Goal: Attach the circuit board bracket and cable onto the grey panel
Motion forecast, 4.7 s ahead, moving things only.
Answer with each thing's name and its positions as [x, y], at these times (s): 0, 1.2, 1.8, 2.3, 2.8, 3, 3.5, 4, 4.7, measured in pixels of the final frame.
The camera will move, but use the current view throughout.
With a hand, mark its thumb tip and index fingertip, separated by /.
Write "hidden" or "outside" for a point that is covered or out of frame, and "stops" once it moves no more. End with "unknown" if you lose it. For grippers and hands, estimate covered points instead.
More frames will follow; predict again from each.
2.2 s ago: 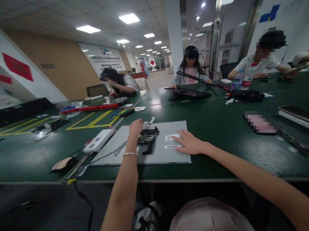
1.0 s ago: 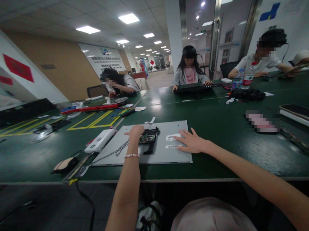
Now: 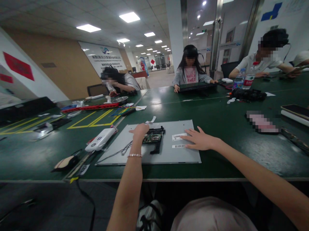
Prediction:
grey metal panel: [152, 142] [155, 142] [159, 142] [164, 143] [164, 143] [164, 143] [164, 143] [168, 142] [181, 141]
black bracket with circuit board and wires: [154, 137] [157, 137] [160, 137] [163, 138] [164, 137] [164, 137] [164, 137] [167, 137] [180, 136]
left hand: [147, 126]/[146, 127] [144, 128]/[141, 127] [150, 127]/[145, 124] [153, 128]/[150, 125] [136, 132]/[133, 132] [135, 133]/[133, 132] [137, 130]/[134, 130] [141, 129]/[139, 129] [144, 125]/[142, 127]
right hand: [186, 146]/[181, 137] [190, 144]/[184, 136] [188, 142]/[182, 133] [193, 140]/[188, 134] [196, 132]/[195, 124] [196, 131]/[195, 123] [198, 127]/[194, 119] [199, 127]/[197, 115] [208, 126]/[205, 119]

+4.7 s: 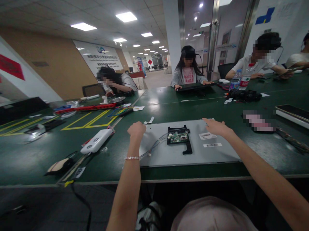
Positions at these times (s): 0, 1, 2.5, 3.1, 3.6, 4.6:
grey metal panel: [180, 142] [190, 141] [195, 140] stops
black bracket with circuit board and wires: [179, 136] [188, 136] [193, 136] stops
left hand: [143, 126]/[141, 128] [148, 125]/[147, 129] [144, 125]/[147, 125] [146, 128]/[151, 123] [147, 127]/[148, 126] [183, 119]/[186, 118]
right hand: [207, 126]/[203, 119] [213, 126]/[210, 121] [214, 126]/[213, 121] stops

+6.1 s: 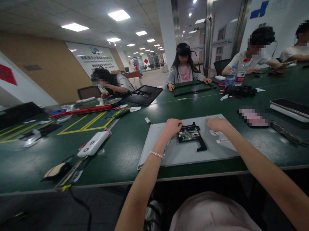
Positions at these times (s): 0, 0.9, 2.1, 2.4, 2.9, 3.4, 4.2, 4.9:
white flat ribbon cable: [147, 120] hidden hidden [179, 124] [185, 123] [190, 125] [199, 140] [200, 139]
left hand: [181, 125]/[182, 126] [154, 120]/[155, 118] [173, 122]/[176, 119] [175, 128]/[178, 126] [182, 127]/[186, 122] [190, 123]/[192, 113] [194, 140]/[205, 139] [197, 142]/[204, 141]
right hand: [208, 122]/[209, 119] [208, 123]/[208, 119] [187, 124]/[182, 117] [182, 131]/[177, 121] [183, 132]/[184, 126] [190, 125]/[190, 122] [205, 139]/[204, 137] [206, 140]/[205, 141]

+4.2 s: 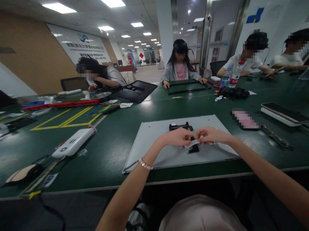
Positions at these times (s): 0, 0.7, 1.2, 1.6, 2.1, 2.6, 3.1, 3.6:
grey metal panel: [183, 141] [183, 141] [183, 141] [183, 141] [184, 141] [179, 142] [161, 143] [131, 144]
black bracket with circuit board and wires: [181, 130] [181, 130] [181, 130] [181, 130] [181, 130] [176, 137] [162, 138] [132, 138]
white flat ribbon cable: [193, 143] [194, 142] [195, 143] [194, 141] [139, 145] stops
left hand: [187, 143]/[199, 143] [190, 145]/[197, 144] [188, 144]/[199, 142] [186, 137]/[195, 132] [156, 130]/[155, 130] [160, 128]/[156, 127] [158, 120]/[150, 119] [165, 123]/[157, 120]
right hand: [199, 142]/[198, 140] [200, 143]/[198, 144] [202, 136]/[201, 138] [207, 126]/[205, 129] [216, 126]/[215, 120] [211, 128]/[209, 122] [199, 145]/[195, 134] [186, 151]/[183, 136]

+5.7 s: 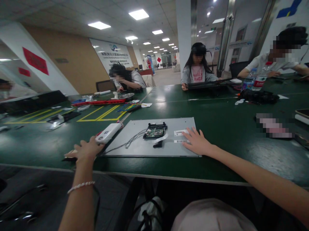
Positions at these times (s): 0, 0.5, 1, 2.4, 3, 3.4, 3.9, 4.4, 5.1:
black bracket with circuit board and wires: [155, 132] [155, 132] [155, 132] [156, 131] [155, 131] [155, 130] [155, 131] [153, 130] [140, 125]
white flat ribbon cable: [161, 139] [161, 139] [161, 139] [161, 139] [161, 139] [161, 139] [161, 139] [157, 136] [149, 129]

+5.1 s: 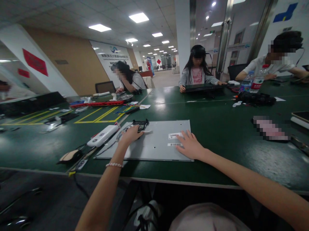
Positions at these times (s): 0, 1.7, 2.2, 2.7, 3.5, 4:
grey metal panel: [148, 140] [148, 140] [156, 141] [177, 144] [207, 144] [208, 144]
black bracket with circuit board and wires: [137, 128] hidden [143, 131] [143, 131] [143, 131] [181, 134]
white flat ribbon cable: [146, 132] [140, 116] stops

